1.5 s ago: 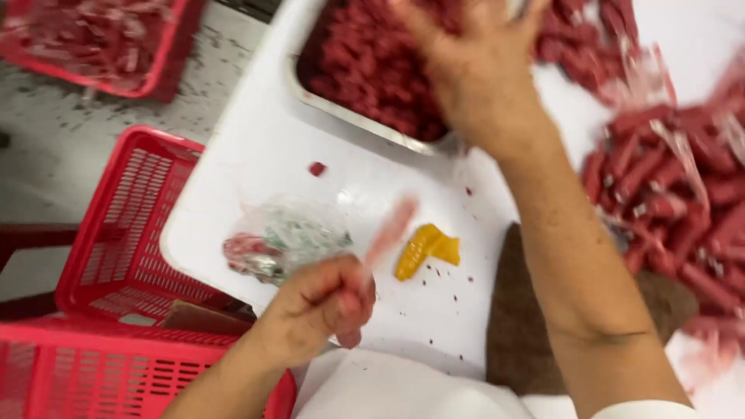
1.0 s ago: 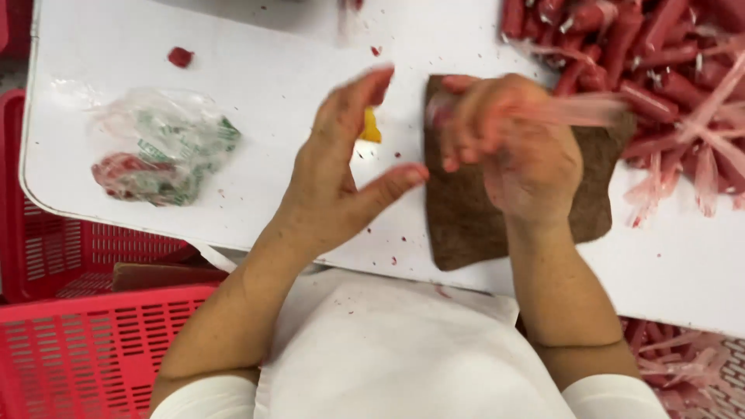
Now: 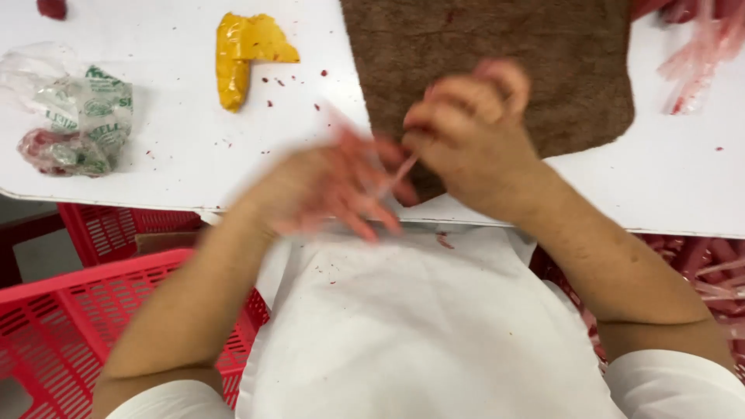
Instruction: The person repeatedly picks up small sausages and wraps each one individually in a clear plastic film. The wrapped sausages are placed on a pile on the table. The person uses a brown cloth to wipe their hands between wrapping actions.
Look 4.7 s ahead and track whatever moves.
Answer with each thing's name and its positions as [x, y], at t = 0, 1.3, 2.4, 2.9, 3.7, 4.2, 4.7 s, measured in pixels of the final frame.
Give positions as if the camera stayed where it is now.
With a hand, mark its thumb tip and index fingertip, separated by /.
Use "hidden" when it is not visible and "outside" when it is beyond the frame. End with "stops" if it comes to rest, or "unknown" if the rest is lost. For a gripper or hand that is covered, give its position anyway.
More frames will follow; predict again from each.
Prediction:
red sausage in clear plastic casing: [428, 134] [412, 114] [404, 95] [496, 43] hidden hidden hidden
red sausage in clear plastic casing: hidden hidden hidden hidden hidden [436, 13] [449, 93]
left hand: [336, 128]/[374, 152] [447, 124]/[402, 82] [405, 37]/[417, 58] unknown
right hand: [417, 128]/[412, 137] [437, 96]/[418, 85] [398, 45]/[423, 93] outside [419, 98]/[400, 87] outside [711, 48]/outside

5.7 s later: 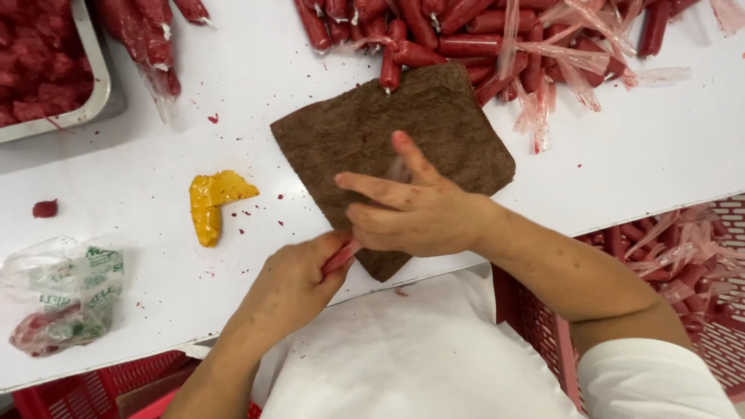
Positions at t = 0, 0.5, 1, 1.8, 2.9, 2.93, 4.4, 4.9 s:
red sausage in clear plastic casing: [335, 261] [237, 328] [130, 302] [363, 212] [364, 196] [365, 202] [403, 195] [406, 179]
left hand: [344, 266]/[336, 264] [278, 330]/[281, 284] [135, 284]/[141, 262] [231, 258]/[278, 215] [377, 215]/[380, 229] [374, 214]/[376, 228] [409, 181]/[415, 183] [371, 110]/[381, 106]
right hand: [364, 221]/[362, 220] [311, 208]/[323, 211] [40, 81]/outside [359, 214]/[358, 227] [391, 208]/[391, 221] [389, 208]/[392, 221] [372, 200]/[375, 193] [401, 145]/[383, 158]

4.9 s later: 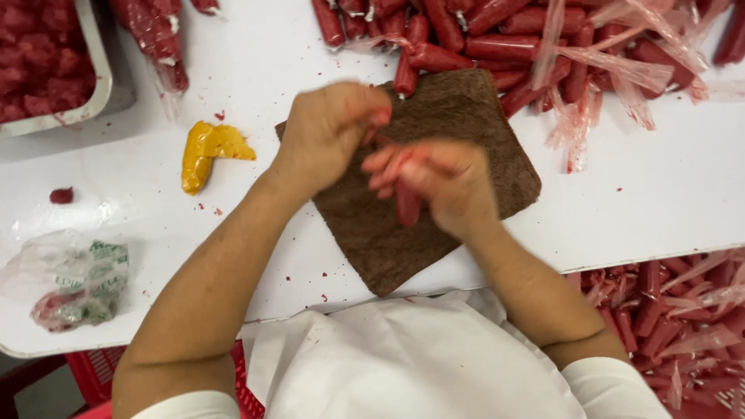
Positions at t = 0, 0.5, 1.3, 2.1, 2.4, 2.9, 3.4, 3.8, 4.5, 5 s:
red sausage in clear plastic casing: hidden hidden [308, 161] [301, 250] [336, 251] [326, 253] [325, 242] [343, 217] [358, 231] [338, 271]
left hand: [378, 112]/[390, 108] [290, 4]/outside [322, 132]/[321, 106] [317, 266]/[316, 271] [333, 283]/[323, 208] [209, 197]/[287, 218] [239, 198]/[279, 217] [179, 349]/[234, 222] [370, 247]/[361, 215] [361, 277]/[332, 292]
right hand: [404, 159]/[386, 169] [387, 200]/[379, 172] [368, 192]/[349, 132] [457, 248]/[474, 225] [374, 201]/[370, 231] [346, 226]/[349, 239] [358, 217]/[341, 229] [333, 232]/[325, 240] [390, 196]/[380, 182] [370, 258]/[347, 233]

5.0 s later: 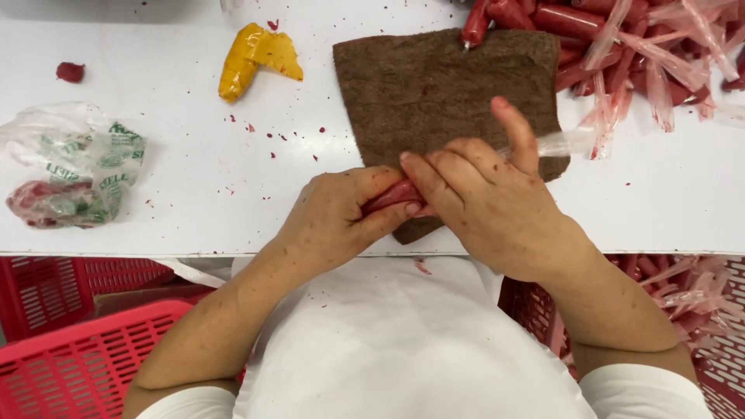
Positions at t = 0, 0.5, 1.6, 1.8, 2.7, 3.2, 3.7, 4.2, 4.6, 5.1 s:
red sausage in clear plastic casing: [391, 197] [375, 193] [122, 176] [140, 38] [394, 234] [398, 102] [402, 161] [398, 161] [391, 143] [406, 161]
left hand: [411, 208]/[380, 218] [392, 210]/[396, 164] [146, 160]/[159, 149] [171, 39]/[180, 21] [364, 231]/[370, 238] [426, 147]/[428, 171] [425, 200]/[403, 159] [411, 172]/[395, 140] [400, 194]/[393, 182] [404, 146]/[418, 150]
right hand: [430, 186]/[411, 156] [399, 168]/[388, 177] outside [198, 56]/[176, 47] [415, 246]/[407, 256] [437, 124]/[429, 136] [413, 156]/[405, 168] [391, 166]/[394, 158] [387, 139]/[392, 119] [391, 166]/[382, 138]

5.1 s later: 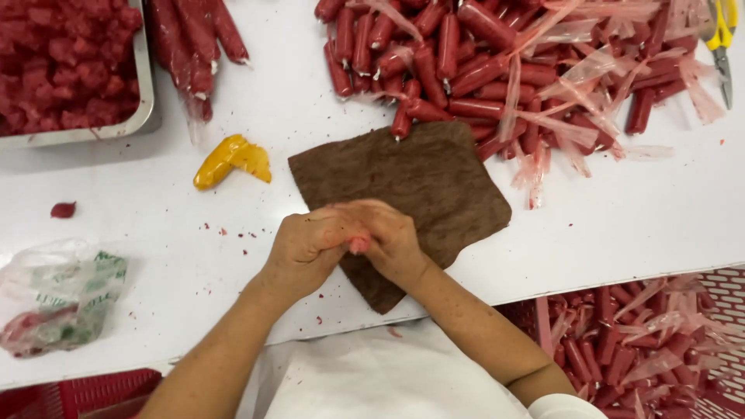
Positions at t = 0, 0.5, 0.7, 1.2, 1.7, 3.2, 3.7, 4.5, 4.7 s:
red sausage in clear plastic casing: hidden hidden hidden [344, 233] [350, 248] [134, 324] [202, 205] [351, 316] [336, 276]
left hand: [354, 231]/[367, 232] [315, 87]/[292, 34] [233, 27]/outside [348, 241]/[336, 204] [349, 260]/[340, 253] [147, 309]/[159, 302] [163, 186]/[188, 195] [325, 302]/[331, 301] [347, 271]/[359, 273]
right hand: [346, 249]/[337, 225] outside [405, 176]/[388, 167] [392, 155]/[362, 143] [410, 242]/[384, 211] outside [244, 206]/[237, 227] [363, 320]/[356, 326] [373, 250]/[373, 248]

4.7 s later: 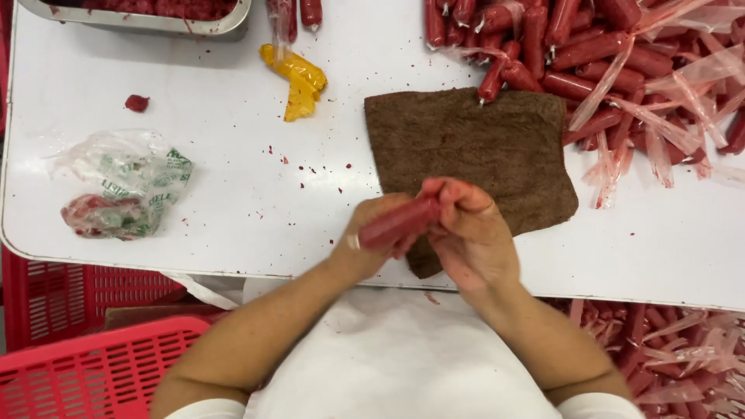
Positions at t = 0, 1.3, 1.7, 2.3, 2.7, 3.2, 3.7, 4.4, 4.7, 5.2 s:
red sausage in clear plastic casing: [398, 222] [429, 180] [428, 188] hidden hidden hidden hidden hidden hidden hidden
red sausage in clear plastic casing: [311, 13] [311, 13] [311, 13] outside [412, 127] [388, 187] [370, 209] [318, 183] [236, 251] [194, 79]
left hand: [412, 219]/[422, 224] [430, 211]/[412, 176] [435, 180]/[445, 185] outside [387, 144]/[390, 73] [402, 195]/[384, 199] [393, 223]/[369, 215] [350, 197]/[353, 135] [253, 252]/[284, 242] [229, 89]/[251, 77]
right hand: [442, 205]/[441, 202] [431, 173]/[461, 162] [427, 184]/[431, 174] outside [455, 142]/[418, 111] [447, 192]/[459, 123] [406, 183]/[398, 197] [345, 161]/[363, 165] outside [273, 115]/[218, 80]

